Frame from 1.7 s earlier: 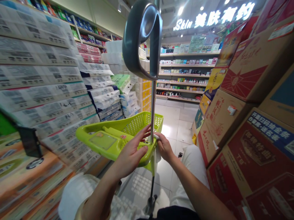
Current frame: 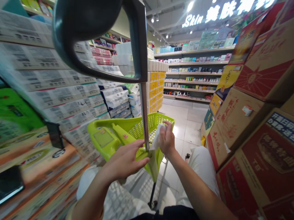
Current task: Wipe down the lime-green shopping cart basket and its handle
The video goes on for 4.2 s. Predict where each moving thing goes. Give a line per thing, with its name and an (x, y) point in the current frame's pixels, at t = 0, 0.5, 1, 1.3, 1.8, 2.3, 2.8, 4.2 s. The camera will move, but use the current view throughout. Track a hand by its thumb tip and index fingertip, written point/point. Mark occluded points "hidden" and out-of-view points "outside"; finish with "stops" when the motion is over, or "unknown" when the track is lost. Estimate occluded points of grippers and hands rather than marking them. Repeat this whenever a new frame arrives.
lime-green shopping cart: (133, 133) (134, 133) (129, 133) (129, 133) (130, 132) (131, 131) (130, 131) (140, 134)
white wipe: (158, 136) (150, 146) (148, 147) (146, 144) (145, 148) (149, 137) (156, 140) (134, 151)
left hand: (148, 158)/(149, 145) (145, 157)/(149, 143) (141, 148)/(137, 152) (141, 149)/(140, 151) (140, 146)/(141, 146) (142, 147)/(144, 142) (140, 146)/(145, 130) (127, 150)/(122, 150)
right hand: (161, 128)/(161, 122) (154, 154)/(146, 141) (143, 156)/(141, 143) (138, 154)/(135, 158) (147, 150)/(140, 144) (151, 138)/(148, 135) (154, 137)/(151, 136) (136, 155)/(129, 145)

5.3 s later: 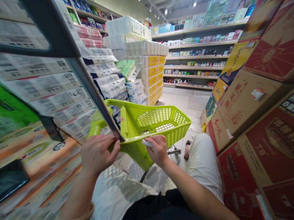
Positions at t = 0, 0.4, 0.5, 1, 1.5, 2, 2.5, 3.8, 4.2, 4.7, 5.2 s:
white wipe: (147, 143) (152, 136) (136, 138) (163, 130) (163, 132) (151, 135) (151, 134) (173, 131) (151, 135) (185, 133) (165, 138)
left hand: (118, 140)/(117, 143) (110, 140)/(111, 138) (114, 146)/(113, 139) (143, 143)/(145, 136) (138, 142)/(140, 137) (136, 141)/(137, 138) (136, 139)/(136, 137) (132, 136)/(132, 136) (133, 137)/(133, 136) (134, 138)/(135, 137) (136, 140)/(137, 137)
right hand: (148, 144)/(144, 140) (152, 140)/(149, 131) (139, 143)/(132, 133) (165, 134)/(160, 128) (165, 135)/(160, 130) (154, 138)/(148, 132) (154, 138)/(148, 131) (176, 133)/(171, 128) (154, 138)/(148, 131) (185, 136)/(183, 131) (169, 139)/(163, 137)

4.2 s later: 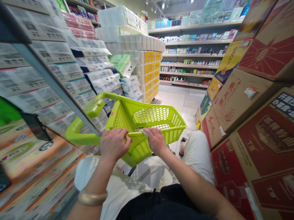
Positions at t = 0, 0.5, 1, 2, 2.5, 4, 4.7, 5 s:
lime-green shopping cart: (139, 125) (139, 125) (139, 125) (141, 124) (141, 125) (141, 123) (139, 119) (141, 118)
white wipe: (146, 133) (180, 131) (160, 136) (162, 136) (166, 135) (170, 130) (162, 132) (170, 136)
left hand: (127, 135)/(127, 134) (129, 136)/(129, 135) (130, 138)/(131, 136) (133, 138)/(135, 135) (132, 137)/(134, 134) (128, 133)/(128, 132) (155, 142)/(157, 128) (147, 138)/(152, 127)
right hand: (149, 136)/(143, 129) (180, 133)/(179, 128) (164, 137)/(159, 135) (164, 137)/(159, 133) (169, 135)/(164, 133) (173, 132)/(168, 128) (166, 136)/(161, 128) (174, 140)/(167, 133)

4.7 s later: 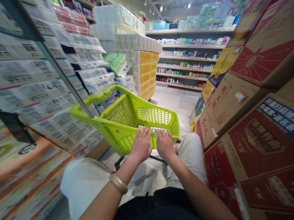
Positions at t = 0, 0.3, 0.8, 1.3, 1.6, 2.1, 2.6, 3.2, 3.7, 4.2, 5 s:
white wipe: (156, 134) (164, 138) (162, 150) (159, 151) (161, 145) (160, 144) (158, 144) (157, 147) (151, 151) (156, 148) (159, 146)
left hand: (148, 144)/(152, 130) (141, 141)/(146, 129) (149, 154)/(154, 136) (151, 155)/(153, 142) (149, 153)/(150, 144) (146, 153)/(148, 145) (145, 155)/(146, 147) (142, 158)/(144, 149) (140, 159)/(143, 150) (140, 159)/(143, 150) (138, 160)/(142, 151)
right hand: (161, 138)/(155, 130) (168, 142)/(161, 135) (164, 154)/(159, 145) (162, 153)/(156, 144) (164, 145)/(159, 137) (161, 149)/(153, 145) (157, 156)/(150, 151) (157, 154)/(149, 148) (156, 156)/(148, 150) (159, 150)/(152, 146) (164, 150)/(157, 143)

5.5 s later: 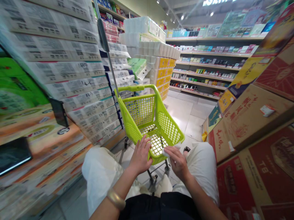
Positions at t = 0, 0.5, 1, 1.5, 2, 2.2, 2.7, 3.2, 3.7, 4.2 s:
white wipe: (169, 150) (160, 154) (166, 152) (180, 143) (162, 157) (162, 157) (162, 147) (166, 132) (166, 135) (167, 144)
left hand: (148, 157)/(153, 149) (148, 157)/(152, 150) (147, 156)/(150, 151) (142, 153)/(146, 150) (154, 156)/(159, 151) (157, 166)/(157, 161) (152, 164)/(150, 163) (151, 165)/(150, 163) stops
right hand: (170, 156)/(163, 150) (165, 158)/(158, 153) (172, 154)/(165, 149) (183, 144)/(177, 143) (167, 162)/(160, 158) (166, 160)/(159, 160) (158, 163)/(149, 161) (167, 138)/(160, 137) (167, 140)/(162, 140) (166, 150)/(160, 150)

